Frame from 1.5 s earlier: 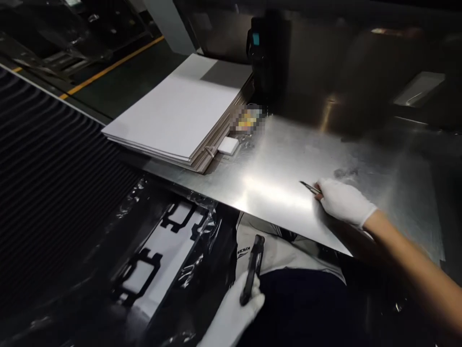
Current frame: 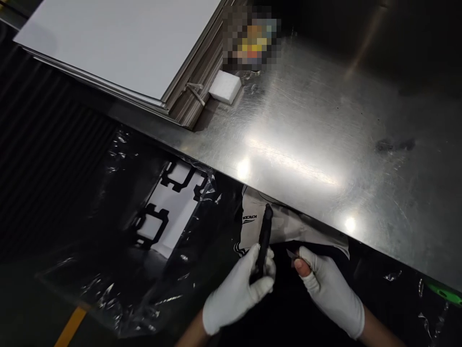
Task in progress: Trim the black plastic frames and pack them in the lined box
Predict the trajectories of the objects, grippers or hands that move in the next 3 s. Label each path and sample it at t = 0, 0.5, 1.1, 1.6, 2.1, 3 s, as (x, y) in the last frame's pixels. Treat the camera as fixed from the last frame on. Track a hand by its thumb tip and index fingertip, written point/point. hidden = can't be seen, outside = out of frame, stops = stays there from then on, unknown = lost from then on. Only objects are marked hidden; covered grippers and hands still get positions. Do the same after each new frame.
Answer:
black plastic frame: (263, 243) (259, 238) (254, 242) (253, 246) (266, 230) (318, 167)
slim metal utility knife: (300, 260) (285, 273) (285, 270) (287, 268) (298, 237) (319, 177)
left hand: (277, 276)/(273, 264) (271, 266)/(266, 260) (267, 263)/(261, 264) (270, 261)/(263, 267) unknown
right hand: (292, 260)/(299, 279) (278, 269)/(284, 281) (279, 266)/(279, 277) (280, 262)/(282, 275) unknown

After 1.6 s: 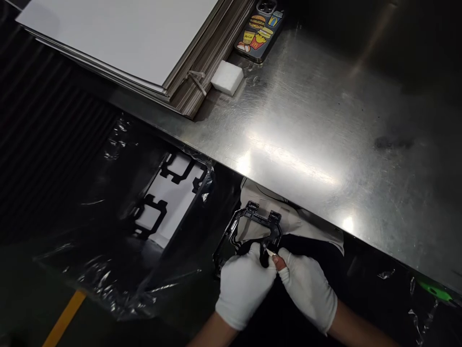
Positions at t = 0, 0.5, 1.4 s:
black plastic frame: (249, 238) (262, 222) (315, 158)
slim metal utility knife: (282, 260) (294, 230) (317, 172)

